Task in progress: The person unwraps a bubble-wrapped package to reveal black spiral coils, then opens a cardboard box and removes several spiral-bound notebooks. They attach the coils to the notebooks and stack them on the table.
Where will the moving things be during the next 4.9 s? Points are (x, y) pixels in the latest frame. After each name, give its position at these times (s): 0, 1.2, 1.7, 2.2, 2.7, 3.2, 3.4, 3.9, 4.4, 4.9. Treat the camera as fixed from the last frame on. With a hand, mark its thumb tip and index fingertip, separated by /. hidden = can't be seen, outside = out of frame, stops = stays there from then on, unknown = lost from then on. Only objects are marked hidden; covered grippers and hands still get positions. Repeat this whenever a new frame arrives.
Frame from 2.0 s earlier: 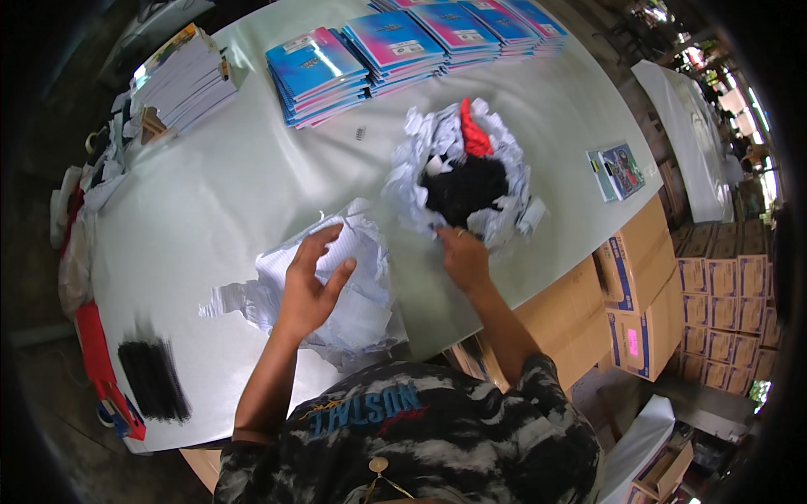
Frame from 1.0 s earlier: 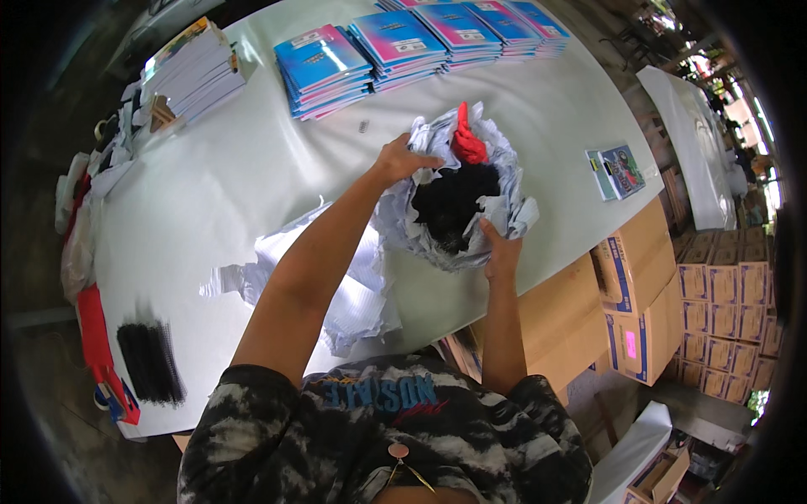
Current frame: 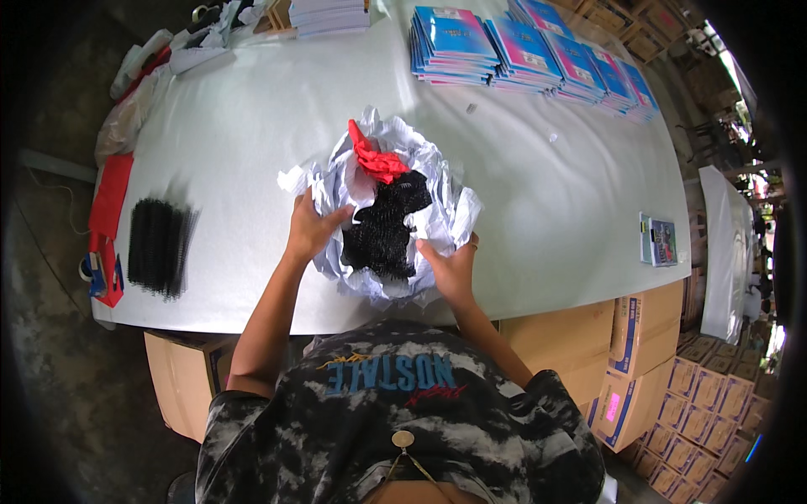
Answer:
white paper bundle of black spiral coils: (385, 212) (409, 189) (436, 178) (425, 183) (427, 178) (423, 178) (426, 179) (424, 177) (424, 171) (428, 162)
left hand: (348, 210)/(325, 182) (371, 197)/(342, 178) (467, 159)/(468, 120) (441, 159)/(436, 148) (448, 139)/(446, 114) (438, 192)/(448, 155) (436, 180)/(444, 148) (440, 207)/(455, 174) (435, 146)/(436, 129) (428, 202)/(449, 161)
right hand: (420, 245)/(451, 214) (466, 167)/(474, 155) (487, 145)/(488, 144) (479, 154)/(481, 154) (467, 166)/(486, 139) (456, 247)/(478, 181) (465, 249)/(478, 186) (459, 239)/(470, 184) (459, 240)/(470, 186) (521, 229)/(522, 204)

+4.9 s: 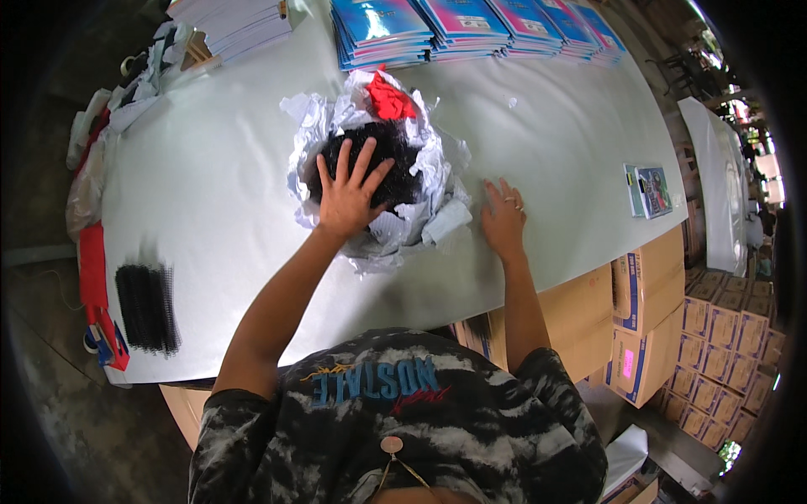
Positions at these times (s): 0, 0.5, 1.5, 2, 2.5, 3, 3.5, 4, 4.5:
white paper bundle of black spiral coils: (372, 166) (369, 167) (372, 169) (379, 169) (371, 166) (368, 164) (360, 165) (357, 177) (357, 177)
left hand: (383, 207)/(393, 160) (380, 255)/(387, 235) (386, 210)/(382, 167) (378, 220)/(377, 187) (375, 218)/(376, 186) (396, 198)/(380, 152) (381, 197)/(371, 152) (249, 400)/(245, 396) (250, 452)/(251, 450)
right hand: (491, 210)/(488, 183) (477, 198)/(474, 179) (432, 252)/(419, 250) (417, 104)/(409, 93) (404, 122)/(403, 112) (395, 253)/(395, 205) (394, 251)/(397, 219) (271, 322)/(254, 317) (228, 396)/(223, 395)

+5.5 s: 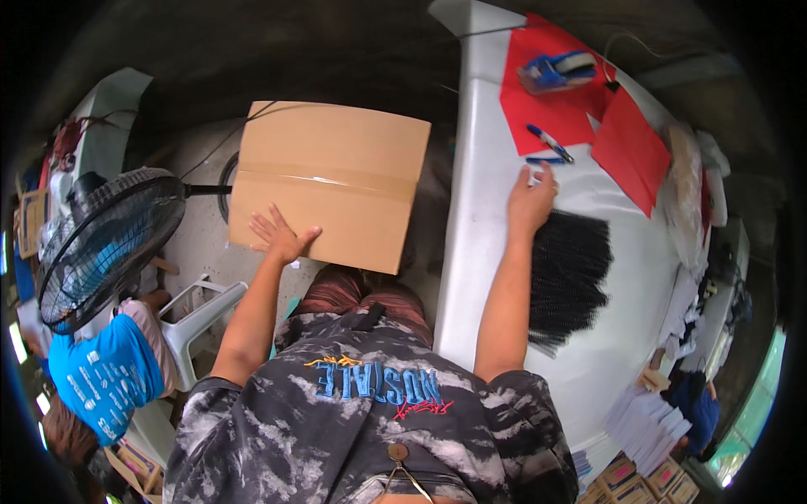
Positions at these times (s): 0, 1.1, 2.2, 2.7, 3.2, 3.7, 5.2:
brown cardboard box: (328, 184) (328, 184) (318, 173) (331, 172) (330, 181) (322, 174) (240, 164)
blue-handled cutting pliers: (550, 149) (282, 235) (300, 180) (289, 115) (220, 188) (225, 214) (213, 183)
left hand: (319, 232)/(267, 206) (246, 220)/(255, 215) (266, 187)/(264, 174) (264, 122)/(264, 106) (222, 190)/(216, 176) (224, 220)/(221, 204) (213, 195)/(212, 179)
right hand: (525, 169)/(542, 165) (258, 183)/(257, 178) (251, 168)/(233, 142) (385, 97)/(370, 87) (272, 207)/(285, 175) (274, 211)/(286, 197) (218, 279)/(211, 249)

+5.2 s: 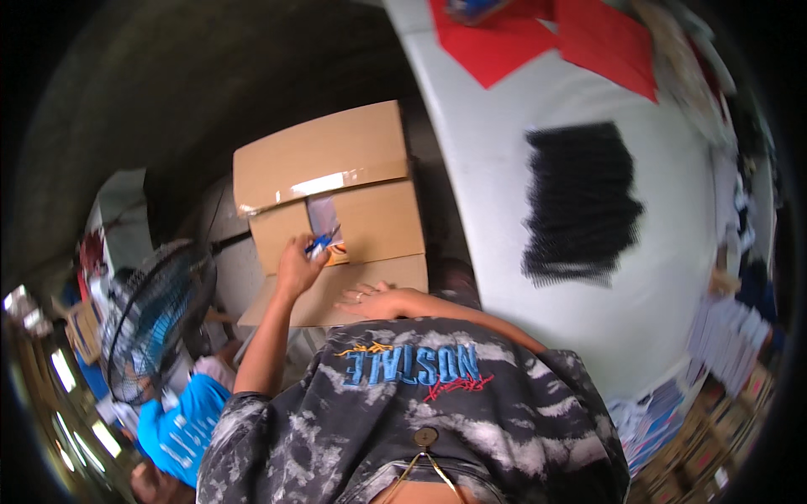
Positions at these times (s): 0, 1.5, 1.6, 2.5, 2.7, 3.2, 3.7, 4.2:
brown cardboard box: (334, 214) (369, 192) (371, 187) (418, 190) (411, 183) (412, 184) (403, 187) (403, 187)
blue-handled cutting pliers: (320, 243) (305, 251) (299, 246) (322, 242) (303, 241) (310, 242) (307, 215) (563, 124)
clear plastic sheet: hidden (389, 191) (390, 188) (382, 176) (383, 170) (621, 64) (605, 74) (605, 74)
left hand: (326, 254)/(314, 239) (305, 264)/(294, 243) (305, 261)/(294, 242) (327, 251)/(316, 229) (313, 245)/(297, 228) (321, 241)/(305, 231) (323, 226)/(305, 201) (574, 149)/(542, 101)
right hand: (360, 330)/(337, 305) (455, 205)/(462, 191) (451, 203)/(456, 188) (400, 227)/(402, 218) (405, 213)/(405, 202) (648, 125)/(651, 124) (607, 126)/(604, 125) (686, 480)/(703, 455)

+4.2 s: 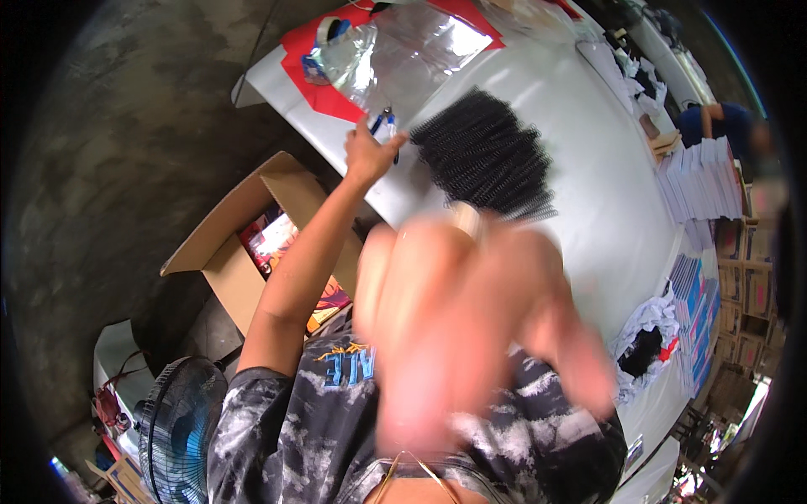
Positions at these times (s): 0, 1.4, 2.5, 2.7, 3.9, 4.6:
brown cardboard box: (267, 255) (284, 259) (293, 265) (298, 267) (244, 261) (244, 261)
blue-handled cutting pliers: (386, 127) (359, 141) stops
stack of Glam Girl notebooks: (271, 237) (271, 237) (309, 226) (312, 230) (229, 272) (281, 326)
stack of Glam Girl notebooks: (325, 300) (325, 300) (325, 300) (325, 300) hidden (352, 267)
left hand: (406, 139)/(365, 121) (260, 290)/(235, 305) (265, 294)/(239, 307) (265, 293)/(240, 306) (208, 319)/(240, 274) (283, 340)/(285, 328)
right hand: (528, 390)/(341, 333) (193, 465)/(194, 446) (301, 231)/(311, 216) (314, 236)/(314, 222) (241, 257)/(234, 227) (327, 276)/(323, 249)

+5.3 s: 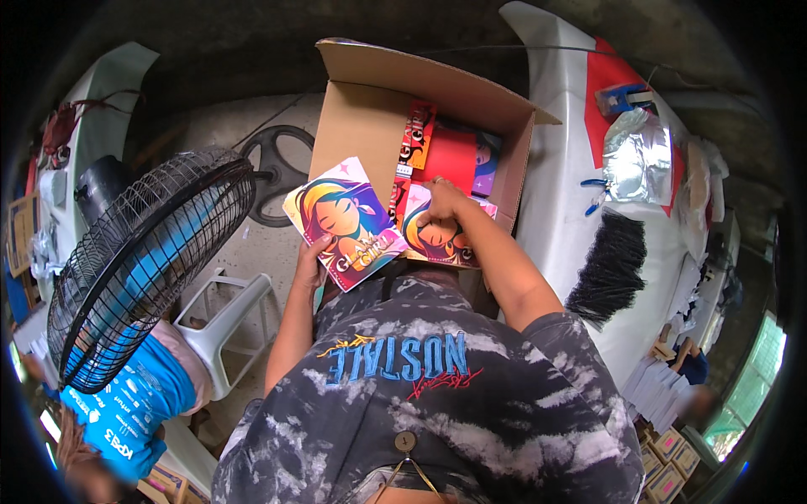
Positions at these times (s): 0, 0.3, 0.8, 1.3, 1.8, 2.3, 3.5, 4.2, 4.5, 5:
brown cardboard box: (422, 154) (422, 154) (422, 154) (422, 154) (422, 154) (422, 154) (422, 154) (422, 154) (422, 154) (217, 126)
stack of Glam Girl notebooks: (345, 224) (346, 225) (350, 223) (352, 221) (352, 222) (341, 221) (575, 193) (553, 240) stops
stack of Glam Girl notebooks: (441, 229) (441, 227) (446, 228) (445, 227) (448, 226) (537, 210) (592, 284) (582, 204) (585, 205) (586, 243)
left hand: (328, 238)/(329, 224) (328, 237)/(331, 225) (332, 237)/(333, 223) (332, 234)/(334, 221) (336, 235)/(338, 220) (309, 235)/(325, 222) (570, 180)/(552, 171) (576, 186)/(573, 161) (545, 134)/(532, 112) (210, 176)/(180, 162)
right hand: (420, 226)/(426, 183) (420, 224)/(425, 182) (425, 225)/(430, 185) (427, 223)/(428, 198) (444, 225)/(440, 193) (551, 227)/(557, 189) (608, 307)/(610, 287) (602, 215)/(589, 197) (606, 234)/(589, 205) (395, 148)/(395, 121)

